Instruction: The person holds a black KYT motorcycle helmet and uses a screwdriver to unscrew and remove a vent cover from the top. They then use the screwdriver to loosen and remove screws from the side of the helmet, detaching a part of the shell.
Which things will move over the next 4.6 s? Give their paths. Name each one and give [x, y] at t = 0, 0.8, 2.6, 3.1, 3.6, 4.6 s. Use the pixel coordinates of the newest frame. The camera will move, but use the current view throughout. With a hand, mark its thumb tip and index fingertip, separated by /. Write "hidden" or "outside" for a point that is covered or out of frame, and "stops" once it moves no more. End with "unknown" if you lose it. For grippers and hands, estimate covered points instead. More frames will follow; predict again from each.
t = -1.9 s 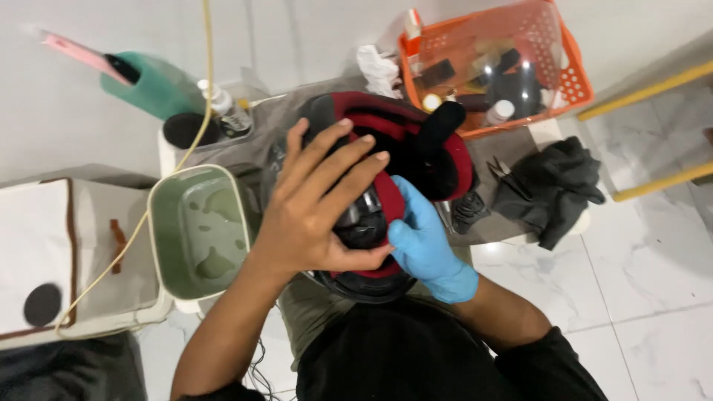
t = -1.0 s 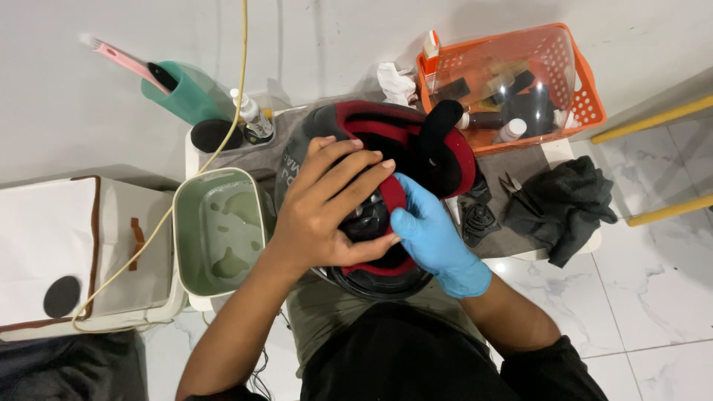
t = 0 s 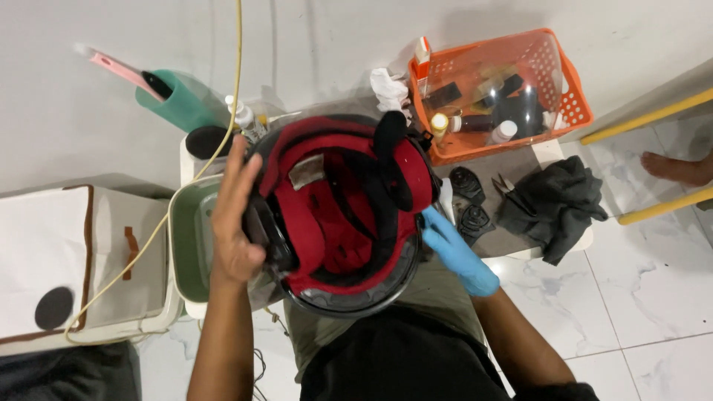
black KYT motorcycle helmet: [340, 214] [373, 230] [364, 211] [340, 214] [357, 200] [368, 200]
left hand: [256, 262]/[258, 158] [259, 138]/[311, 156] [257, 264]/[271, 228] [312, 315]/[317, 319] [434, 317]/[413, 261] [370, 299]/[370, 255]
right hand: [416, 228]/[413, 193] [441, 223]/[441, 154] unknown

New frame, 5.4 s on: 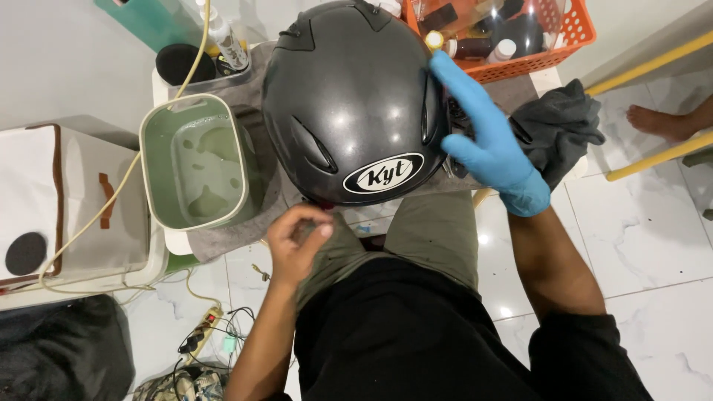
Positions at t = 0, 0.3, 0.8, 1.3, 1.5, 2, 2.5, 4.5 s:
left hand: [334, 226]/[332, 220] [303, 190]/[299, 168] [314, 90]/[330, 27] [304, 75]/[320, 20] [310, 70]/[315, 17] [300, 76]/outside [250, 53]/[269, 15] unknown
right hand: [447, 135]/[443, 62] [443, 148]/[459, 72] [359, 228]/[390, 140] [364, 290]/[334, 223] [415, 177]/[439, 95] [386, 190]/[420, 108] [429, 101]/[425, 46] [404, 92]/[407, 47]

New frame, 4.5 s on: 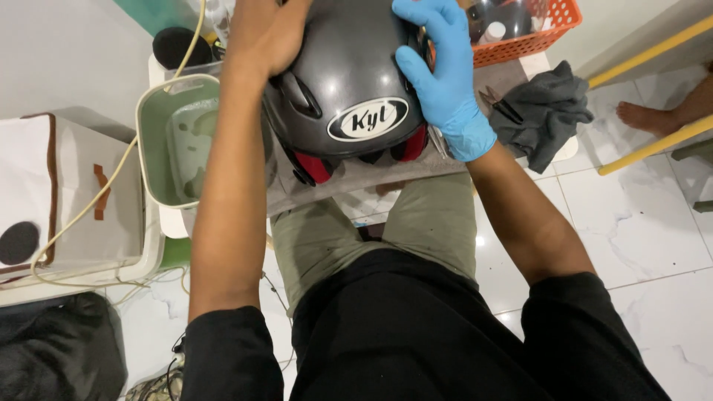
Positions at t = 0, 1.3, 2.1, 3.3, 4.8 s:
right hand: [400, 51]/[401, 7] [409, 44]/outside [427, 53]/[420, 10] [651, 115]/[646, 103] [628, 159]/[627, 145]

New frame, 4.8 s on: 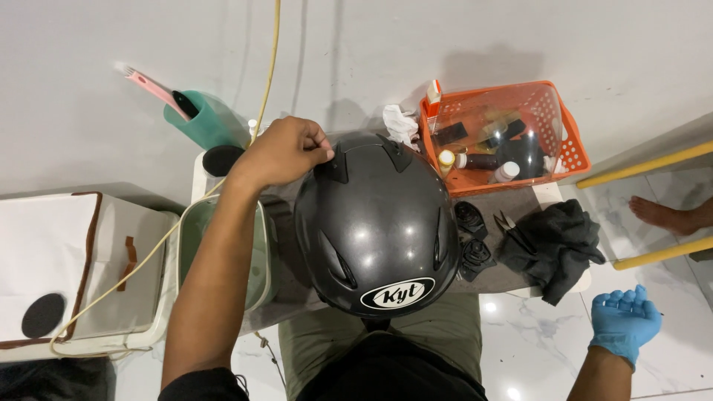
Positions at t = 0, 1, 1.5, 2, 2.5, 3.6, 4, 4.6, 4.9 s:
black KYT motorcycle helmet: [377, 226] [377, 226] [377, 226] [377, 226] [377, 226] [373, 231] [376, 222] [365, 218] [363, 221]
black-handled screwdriver: hidden hidden hidden hidden hidden [514, 299] [518, 298] [511, 290] [489, 290]
left hand: [329, 154]/[329, 159] [329, 150]/[329, 156] [331, 153]/[330, 159] [326, 158]/[324, 161] [332, 156]/[327, 152] [445, 305]/[434, 262] [401, 299]/[385, 260] [307, 273]/[317, 228] [287, 274]/[309, 230]
right hand: [642, 302]/[641, 287] [633, 305]/[633, 292] [626, 306]/[608, 293] unknown

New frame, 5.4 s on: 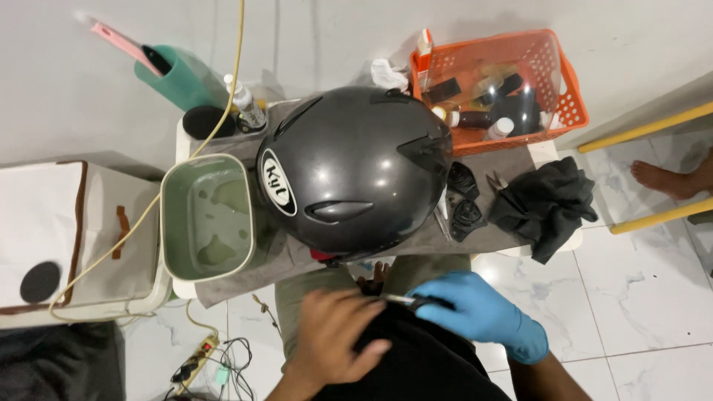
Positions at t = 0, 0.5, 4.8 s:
black-handled screwdriver: [412, 301] [400, 336] [384, 312]
left hand: [385, 345]/[380, 307] [393, 343]/[374, 344] unknown
right hand: [416, 309]/[412, 303] [404, 348]/[414, 339] outside/[656, 179]

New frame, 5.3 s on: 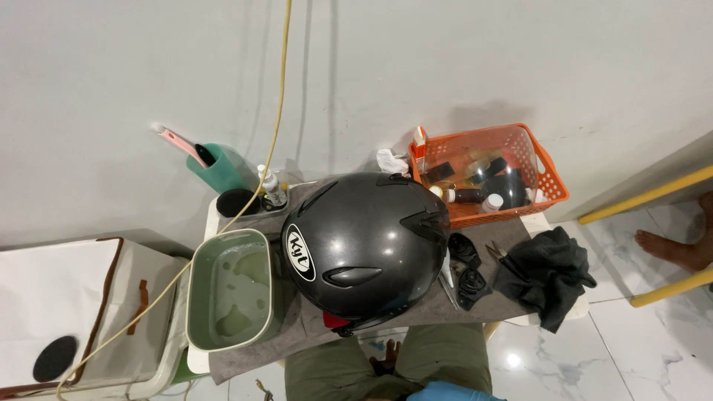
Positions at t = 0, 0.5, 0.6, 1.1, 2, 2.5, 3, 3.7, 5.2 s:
black-handled screwdriver: [399, 385] [403, 368] [393, 370] [417, 372] [367, 358] [366, 358] [363, 354] [380, 358] [511, 305]
right hand: [700, 190]/[650, 250] [401, 380]/[401, 368] [385, 380]/[379, 378] [401, 377]/[400, 377] [399, 374]/[380, 348] [399, 369]/[380, 347] [398, 367]/[379, 373] [406, 372]/[391, 359] [513, 313]/[496, 305]

